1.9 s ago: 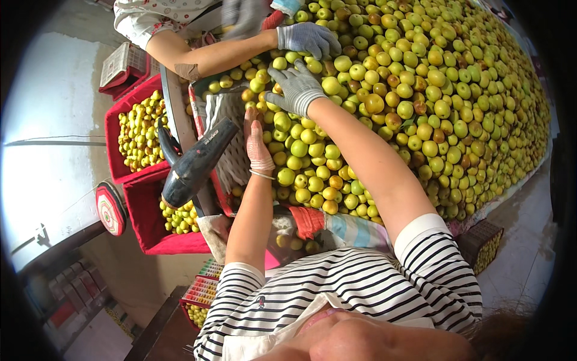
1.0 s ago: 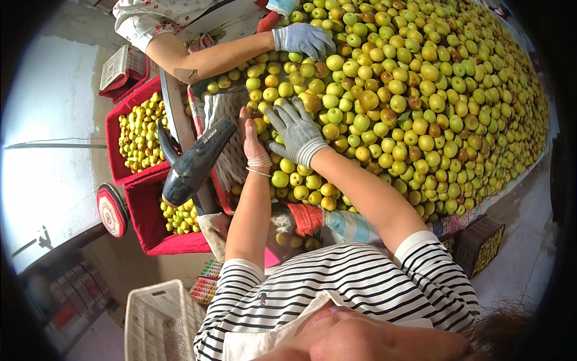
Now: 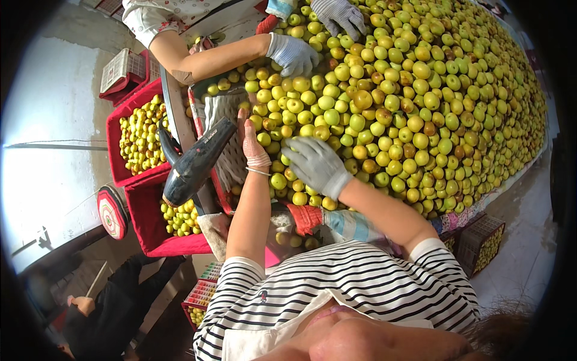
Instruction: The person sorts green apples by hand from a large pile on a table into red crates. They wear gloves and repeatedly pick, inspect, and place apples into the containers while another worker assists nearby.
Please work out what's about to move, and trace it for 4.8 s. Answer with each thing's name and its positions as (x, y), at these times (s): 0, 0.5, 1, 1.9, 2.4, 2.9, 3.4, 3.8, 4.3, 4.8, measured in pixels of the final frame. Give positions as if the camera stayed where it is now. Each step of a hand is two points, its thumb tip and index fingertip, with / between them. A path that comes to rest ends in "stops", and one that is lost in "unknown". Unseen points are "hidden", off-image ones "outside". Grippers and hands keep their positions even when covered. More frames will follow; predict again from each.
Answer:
left hand: (246, 121)/(243, 109) (247, 120)/(247, 109) (255, 119)/(254, 109) (242, 122)/(237, 112) (245, 122)/(247, 112) (246, 123)/(241, 114) (246, 124)/(240, 114) (244, 123)/(246, 114) (239, 124)/(236, 122) (250, 123)/(249, 114)
right hand: (292, 164)/(285, 148) (279, 110)/(277, 102) (251, 114)/(247, 98) (301, 188)/(290, 172) (301, 167)/(299, 135) (338, 159)/(335, 143) (290, 142)/(280, 120) (276, 122)/(269, 97) (267, 115)/(260, 92) (272, 157)/(273, 142)

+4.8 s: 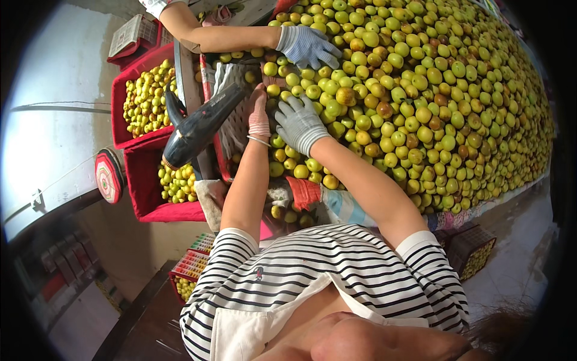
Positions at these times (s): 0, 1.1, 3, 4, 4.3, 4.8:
left hand: (261, 93)/(261, 85) (276, 133)/(264, 111) (261, 115)/(258, 110) (267, 115)/(260, 104) (271, 115)/(265, 103) (273, 115)/(264, 103)
right hand: (279, 128)/(282, 114) (314, 160)/(309, 132) (304, 170)/(295, 150) (296, 119)/(295, 92) (300, 109)/(292, 95) (342, 93)/(346, 75)

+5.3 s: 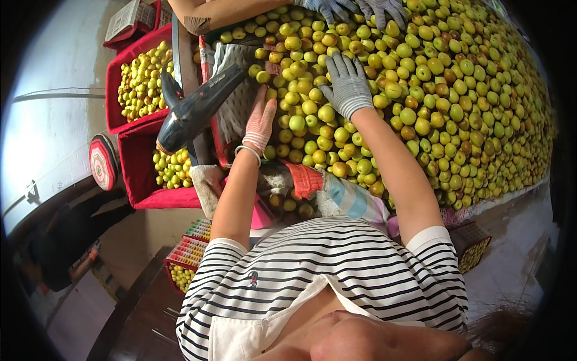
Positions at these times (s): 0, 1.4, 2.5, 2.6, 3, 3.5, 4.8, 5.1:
yellow-brown apple: hidden hidden hidden hidden hidden hidden (277, 122) (259, 133)
left hand: (273, 101)/(264, 87) (300, 122)/(292, 97) (337, 154)/(345, 124) (342, 156)/(350, 126) (314, 110)/(319, 94) (300, 107)/(314, 95) (270, 109)/(278, 111) (272, 126)/(265, 124)
right hand: (323, 84)/(329, 57) (298, 74)/(305, 61) (344, 180)/(344, 175) (342, 179)/(342, 174) (339, 177)/(338, 173) (332, 174)/(333, 171) (293, 119)/(287, 93) (317, 81)/(311, 57)

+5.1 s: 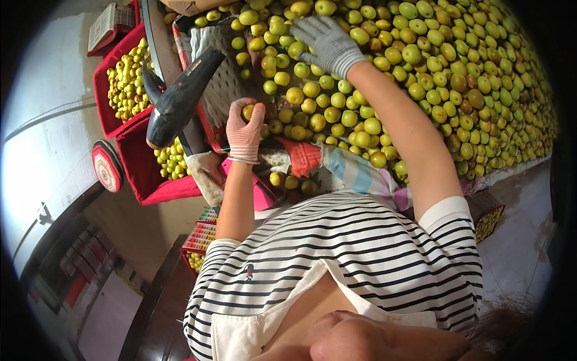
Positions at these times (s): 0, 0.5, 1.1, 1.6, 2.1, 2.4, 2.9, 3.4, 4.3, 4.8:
yellow-brown apple: (249, 112) (259, 114) (260, 115) (248, 118) (254, 119) stops
left hand: (260, 103)/(254, 102) (271, 108)/(262, 106) (273, 107)/(265, 107) (259, 106)/(255, 107) (266, 108)/(261, 107) stops
right hand: (304, 50)/(294, 26) (311, 37)/(307, 14) (321, 129)/(319, 97) (290, 128)/(274, 97) (361, 98)/(366, 72) (325, 111)/(327, 87) (271, 107)/(260, 87) (356, 50)/(354, 31) (329, 145)/(317, 118) (287, 127)/(273, 101)

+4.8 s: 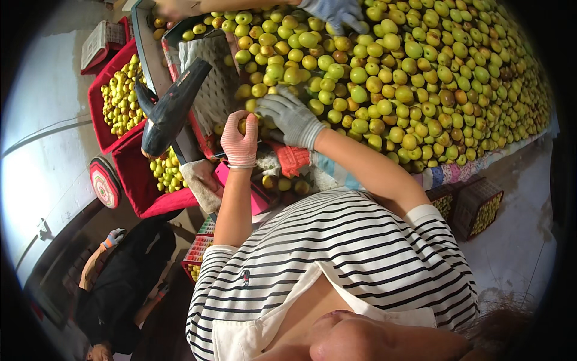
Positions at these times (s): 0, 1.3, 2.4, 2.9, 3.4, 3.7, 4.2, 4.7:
yellow-green apple: hidden hidden hidden hidden hidden hidden (270, 86) (411, 66)
right hand: (275, 131)/(260, 107) (255, 93)/(249, 69) (290, 37)/(293, 13) (287, 96)/(284, 74) (294, 101)/(287, 85) (280, 40)/(288, 32) (262, 91)/(269, 84) (392, 60)/(394, 48)

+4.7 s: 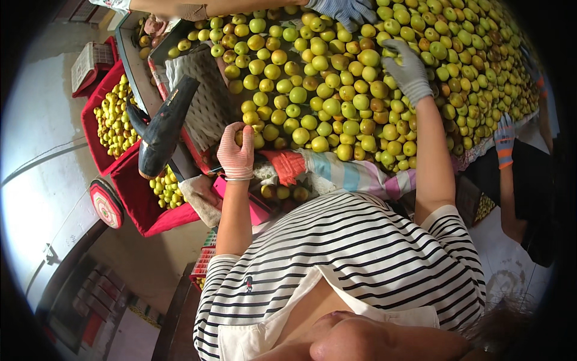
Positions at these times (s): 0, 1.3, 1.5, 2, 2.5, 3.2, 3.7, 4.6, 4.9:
yellow-green apple: (398, 60) (291, 79) (285, 88) (259, 107) (235, 125) (244, 120) stops
small green apple: hidden hidden hidden hidden (227, 110) (238, 104) (239, 103) (239, 104) (234, 104)
left hand: (248, 128)/(244, 126) (106, 146)/(108, 139) (108, 139)/(100, 129) (235, 116)/(250, 96) (211, 108)/(227, 99) (221, 97)/(238, 91) (222, 97)/(239, 90) (224, 96)/(240, 92) (218, 99)/(233, 93)
right hand: (378, 57)/(379, 44) (282, 89)/(287, 73) (279, 95)/(281, 77) (251, 134)/(246, 107) (310, 63)/(300, 50) (324, 53)/(319, 49) (295, 107)/(293, 85) (310, 147)/(292, 121) (312, 150)/(293, 126)

